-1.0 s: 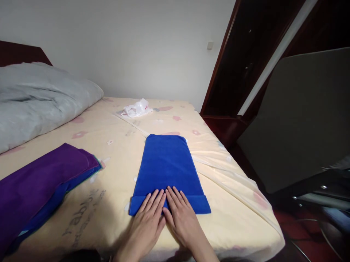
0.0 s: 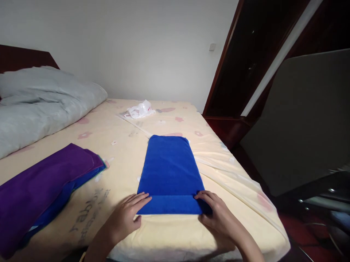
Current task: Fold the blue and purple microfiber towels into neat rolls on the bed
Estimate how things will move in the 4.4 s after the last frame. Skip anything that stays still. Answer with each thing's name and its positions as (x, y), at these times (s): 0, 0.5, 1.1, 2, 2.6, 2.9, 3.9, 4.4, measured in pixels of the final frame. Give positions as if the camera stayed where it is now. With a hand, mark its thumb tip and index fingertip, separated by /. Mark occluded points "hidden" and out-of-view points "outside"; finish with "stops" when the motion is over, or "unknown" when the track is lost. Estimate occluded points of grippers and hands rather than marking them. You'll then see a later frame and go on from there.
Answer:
blue microfiber towel: (171, 173) (170, 167) (170, 166) (171, 173) (170, 173) (170, 171) (170, 174) (170, 174)
left hand: (134, 215)/(153, 198) (139, 192)/(139, 183) (141, 188)/(137, 181) (149, 203)/(153, 188) (135, 200)/(143, 189) (137, 194)/(141, 187) (141, 192)/(135, 201) (142, 188)/(137, 190)
right hand: (206, 215)/(195, 199) (207, 189)/(205, 185) (202, 185)/(203, 180) (205, 189)/(204, 187) (203, 198)/(202, 192) (206, 199)/(201, 189) (206, 188)/(203, 188) (202, 187)/(204, 191)

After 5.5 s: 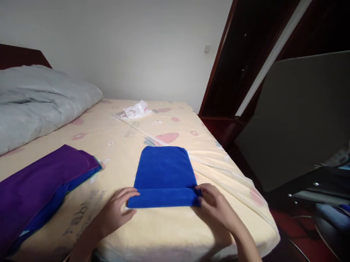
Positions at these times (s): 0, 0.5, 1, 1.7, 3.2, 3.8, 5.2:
blue microfiber towel: (165, 178) (165, 169) (165, 176) (165, 177) (163, 174) (163, 172) (164, 180)
left hand: (132, 205)/(139, 195) (132, 188)/(134, 182) (132, 188)/(134, 184) (137, 189)/(132, 196) (134, 190)/(134, 185) (137, 182)/(134, 189) (136, 181)/(135, 174)
right hand: (202, 197)/(196, 188) (199, 182)/(196, 181) (200, 184)/(198, 179) (199, 182)/(196, 182) (199, 181)/(195, 180) (193, 175)/(193, 174) (196, 176)/(195, 171)

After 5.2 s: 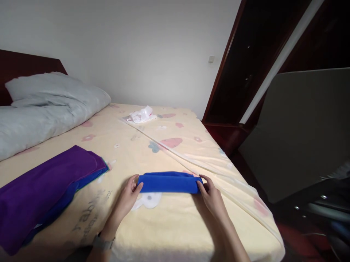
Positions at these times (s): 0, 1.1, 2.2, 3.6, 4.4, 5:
blue microfiber towel: (168, 183) (169, 175) (173, 182) (198, 147) stops
purple microfiber towel: (48, 183) (48, 183) (48, 183) (48, 183) (39, 192) (34, 194)
left hand: (141, 182)/(140, 176) (147, 174)/(143, 178) (148, 187)/(143, 185) (94, 179)/(90, 174) (80, 181)/(79, 176) (87, 170)/(88, 168)
right hand: (199, 181)/(198, 177) (193, 172)/(195, 176) (202, 172)/(200, 179) (219, 167)/(215, 166) (174, 184)/(171, 186) (168, 187)/(166, 190)

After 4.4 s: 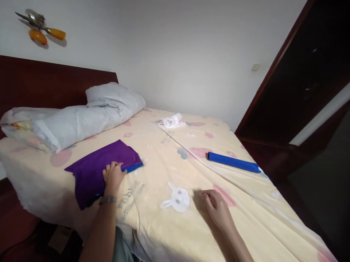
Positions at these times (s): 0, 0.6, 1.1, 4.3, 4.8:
purple microfiber towel: (98, 169) (100, 169) (159, 196) outside (181, 134)
left hand: (124, 168)/(123, 163) (133, 160)/(133, 159) (201, 224)/(211, 223) unknown
right hand: (205, 194)/(201, 195) (200, 194)/(196, 197) (196, 190)/(191, 190) unknown

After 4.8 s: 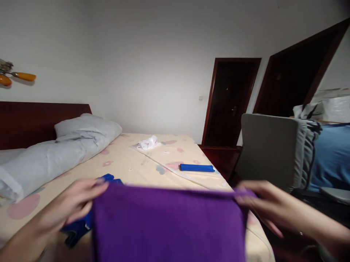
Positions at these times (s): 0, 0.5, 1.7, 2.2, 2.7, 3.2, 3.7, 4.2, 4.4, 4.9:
purple microfiber towel: (152, 154) (167, 111) (166, 193) (164, 191) stops

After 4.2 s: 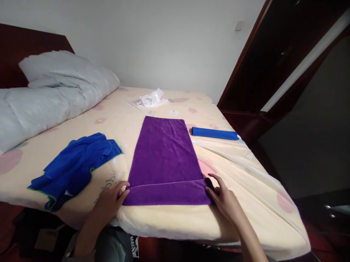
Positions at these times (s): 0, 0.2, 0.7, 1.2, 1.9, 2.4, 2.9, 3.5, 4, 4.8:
purple microfiber towel: (165, 161) (165, 161) (165, 161) (165, 155) (165, 153) (165, 151) (165, 155) (165, 154) (164, 151) (165, 149)
left hand: (128, 190)/(130, 186) (125, 188)/(128, 182) (136, 206)/(144, 189) (125, 190)/(127, 190) (130, 181)/(127, 185) (131, 177)/(127, 180) (129, 180)/(128, 175) (135, 189)/(143, 177) (129, 177)/(131, 173) (130, 164)/(128, 164)
right hand: (207, 186)/(207, 176) (207, 184)/(207, 176) (200, 205)/(194, 183) (208, 181)/(202, 180) (204, 173)/(202, 177) (204, 171)/(201, 174) (200, 177)/(199, 176) (197, 193)/(188, 177) (202, 175)/(197, 172) (205, 164)/(199, 162)

